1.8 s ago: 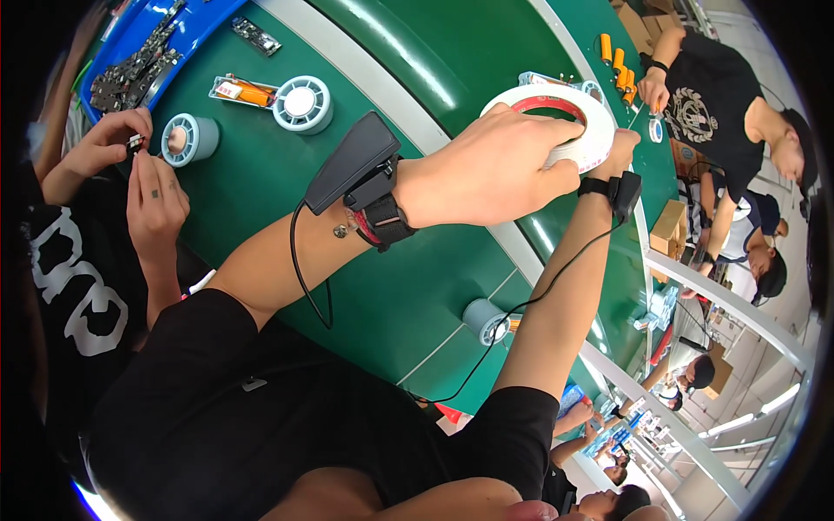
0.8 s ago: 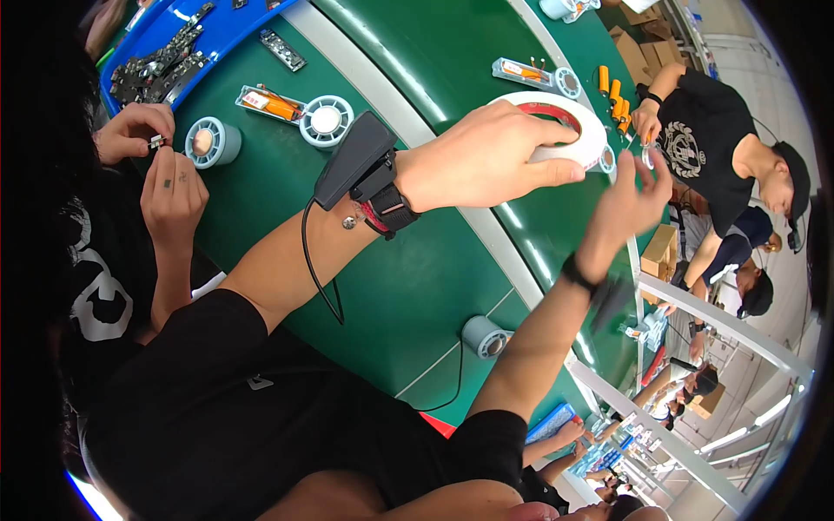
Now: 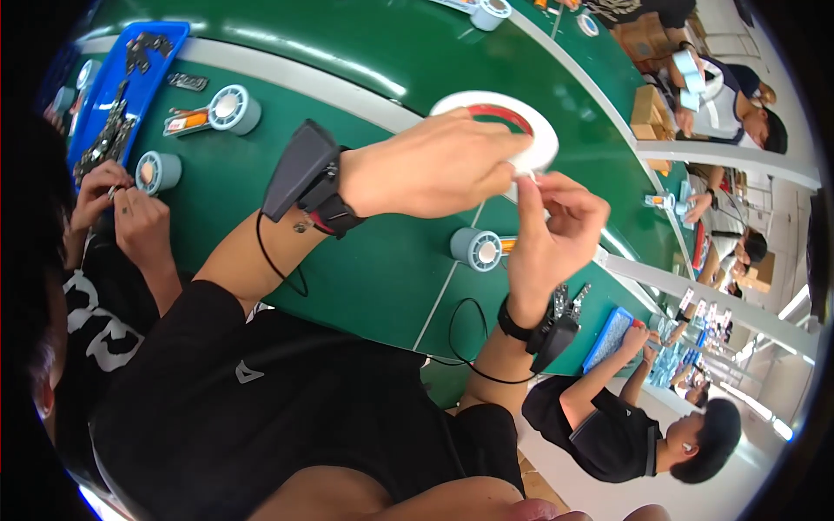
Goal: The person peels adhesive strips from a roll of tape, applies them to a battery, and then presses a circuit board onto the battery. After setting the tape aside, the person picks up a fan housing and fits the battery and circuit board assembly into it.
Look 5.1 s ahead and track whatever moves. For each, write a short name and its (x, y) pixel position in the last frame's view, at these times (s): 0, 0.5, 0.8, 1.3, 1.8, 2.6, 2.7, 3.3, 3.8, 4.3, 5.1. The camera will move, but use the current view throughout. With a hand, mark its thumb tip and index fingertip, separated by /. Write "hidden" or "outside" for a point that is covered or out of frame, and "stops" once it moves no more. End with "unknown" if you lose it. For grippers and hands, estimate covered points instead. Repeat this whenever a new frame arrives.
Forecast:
white tape roll with red core: (495, 132) (490, 119) (488, 107) (512, 155) (564, 198) (586, 155) (584, 151) (569, 140) (563, 144) (564, 140) (564, 134)
small white adhesive strip: hidden (534, 175) (535, 158) (539, 210) (586, 243) (605, 187) (614, 183) (626, 143) hidden hidden hidden
left hand: (502, 172)/(523, 146) (504, 177)/(528, 146) (510, 161)/(529, 136) (513, 203)/(545, 180) (566, 234)/(586, 223) (584, 161)/(589, 154) (583, 155)/(586, 150) (585, 155)/(589, 147) (586, 162)/(590, 150) (591, 155)/(588, 154) (592, 148)/(591, 145)
right hand: (520, 183)/(554, 184) (520, 186)/(551, 166) (538, 182)/(575, 162) (523, 215)/(557, 205) (575, 246)/(622, 234) (608, 188)/(619, 184) (614, 182)/(623, 179) (630, 141)/(637, 139) (617, 127)/(626, 126) (611, 120)/(635, 121) (601, 106)/(611, 113)

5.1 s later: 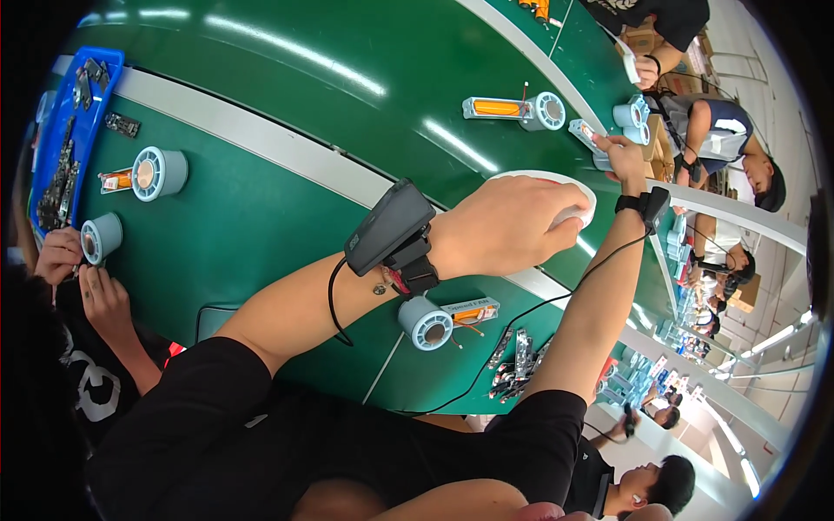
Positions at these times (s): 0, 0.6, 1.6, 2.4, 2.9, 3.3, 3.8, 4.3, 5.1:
white tape roll with red core: (543, 202) (418, 146) (304, 42) (279, 31) (268, 24) (241, 18) (210, 15) (197, 9) (323, 61)
left hand: (576, 227)/(575, 216) (443, 192)/(479, 141) (286, 46)/(324, 25) (261, 35)/(303, 5) (247, 26)/(291, 1) unknown
right hand: (595, 137)/(605, 145) (491, 206)/(517, 168) (451, 22)/(489, 17) (365, 21)/outside outside (343, 1)/outside outside outside (373, 159)/(366, 127)

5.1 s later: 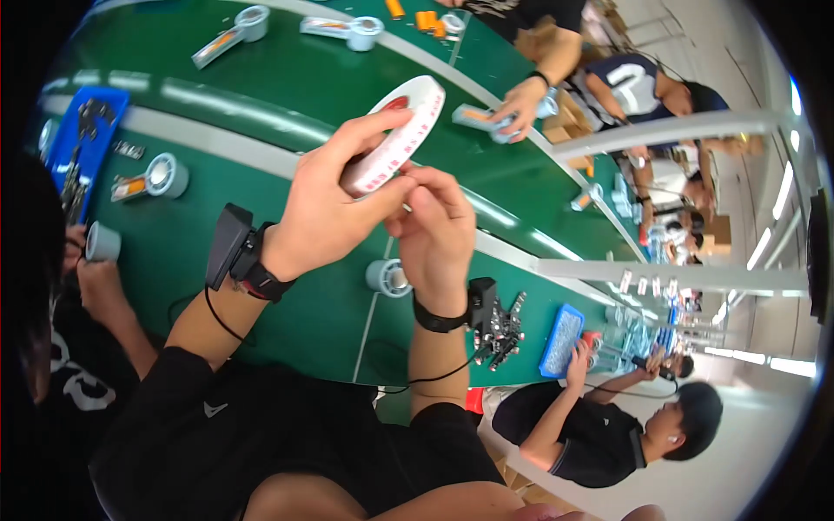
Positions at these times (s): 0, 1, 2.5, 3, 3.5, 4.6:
white tape roll with red core: (394, 137) (424, 136) (349, 139) (292, 39) (286, 34) (268, 26)
small white adhesive strip: hidden hidden (399, 156) (387, 40) hidden hidden
left hand: (411, 187)/(411, 120) (440, 194)/(472, 145) (382, 164)/(398, 137) (288, 40)/(300, 24) (282, 35)/(297, 15) (271, 35)/(278, 13)
right hand: (428, 192)/(413, 174) (450, 194)/(477, 176) (401, 162)/(438, 128) (387, 36)/(410, 24) (363, 47)/(393, 29) (369, 6)/outside

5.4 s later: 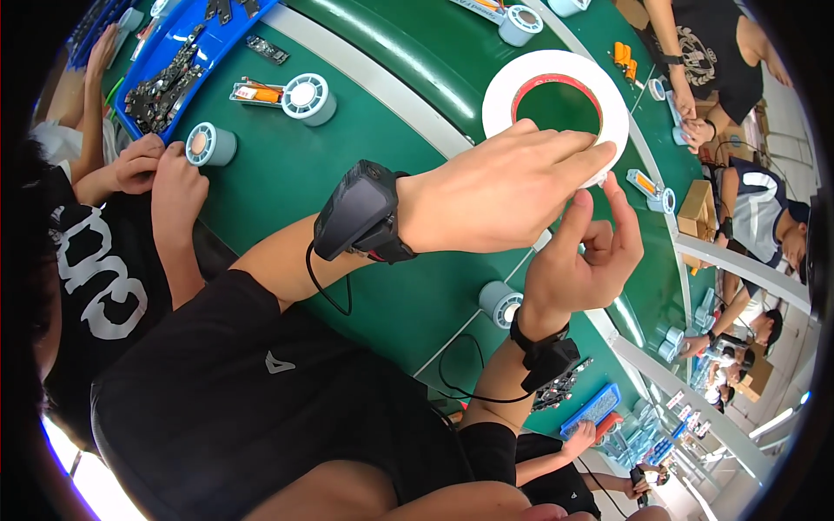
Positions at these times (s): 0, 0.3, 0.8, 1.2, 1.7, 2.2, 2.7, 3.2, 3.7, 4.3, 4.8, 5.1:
white tape roll with red core: (555, 115) (545, 110) (544, 148) (546, 142) (538, 84) (539, 67) (531, 73) (526, 73) (517, 68) (509, 43) (570, 106) (566, 105)
small white adhesive strip: (601, 181) (590, 181) (595, 192) (625, 161) (647, 135) hidden hidden hidden hidden hidden hidden hidden
left hand: (565, 193)/(614, 151) (552, 180)/(595, 144) (567, 188)/(592, 162) (577, 158)/(578, 138) (534, 83)/(553, 72) (548, 78)/(567, 61) (547, 90)/(567, 70) (547, 96)/(569, 69) (539, 97)/(562, 64) (535, 73)/(543, 37) (575, 164)/(621, 120) (568, 180)/(620, 142)
right hand: (576, 194)/(618, 194) (571, 186)/(620, 176) (586, 188)/(628, 184) (588, 158)/(612, 163) (665, 143)/(678, 141) (616, 104)/(631, 106) (597, 92)/(614, 91) (592, 75)/(596, 64) (573, 59)/(592, 52) (623, 50)/(633, 44) (595, 173)/(644, 163) (590, 183)/(636, 176)

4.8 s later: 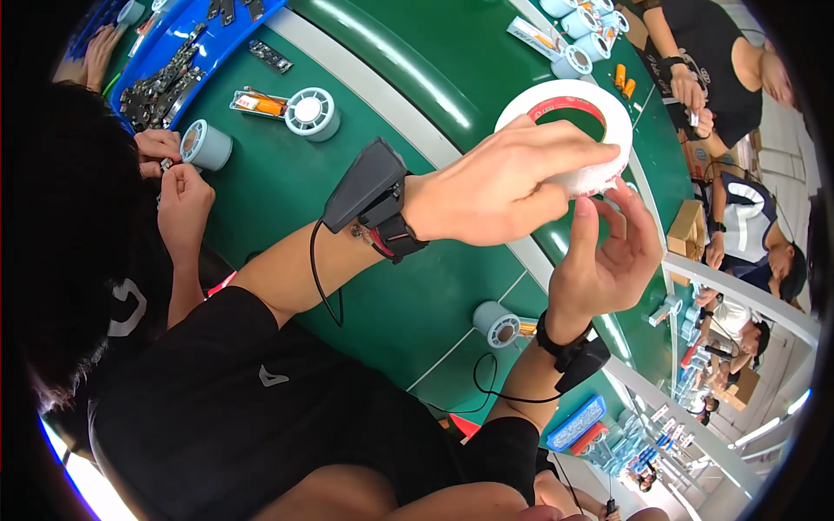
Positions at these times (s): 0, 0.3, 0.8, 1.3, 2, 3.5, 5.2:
white tape roll with red core: (564, 135) (561, 134) (538, 132) (491, 70) (486, 61) (447, 22) (513, 286)
small white adhesive strip: hidden (600, 199) (581, 200) (634, 170) hidden hidden hidden
left hand: (566, 192)/(613, 150) (558, 206)/(611, 171) (551, 190)/(589, 157) (523, 113)/(547, 80) (518, 87)/(536, 50) (484, 45)/(489, 11) (509, 332)/(539, 310)
right hand: (584, 200)/(632, 192) (579, 209)/(624, 204) (568, 198)/(592, 182) (626, 179)/(633, 169) (541, 97)/(546, 105) (522, 41)/(533, 41) (541, 348)/(550, 322)

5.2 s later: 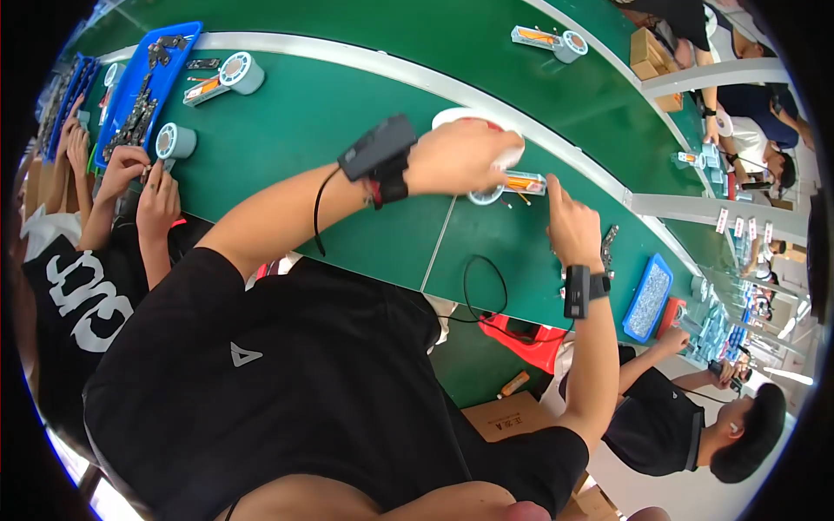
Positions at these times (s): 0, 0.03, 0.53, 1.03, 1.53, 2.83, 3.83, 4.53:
white tape roll with red core: (478, 137) (478, 133) (478, 124) (476, 124) (542, 53) outside outside outside
left hand: (501, 186)/(520, 151) (500, 175)/(517, 141) (503, 167)/(515, 136) (506, 166)/(512, 140) (559, 91)/(549, 48) (397, 29)/outside outside outside
right hand: (560, 215)/(552, 180) (558, 221)/(551, 187) (565, 179)/(567, 159) (597, 191)/(598, 156) (584, 114)/(599, 100) (418, 15)/outside outside outside

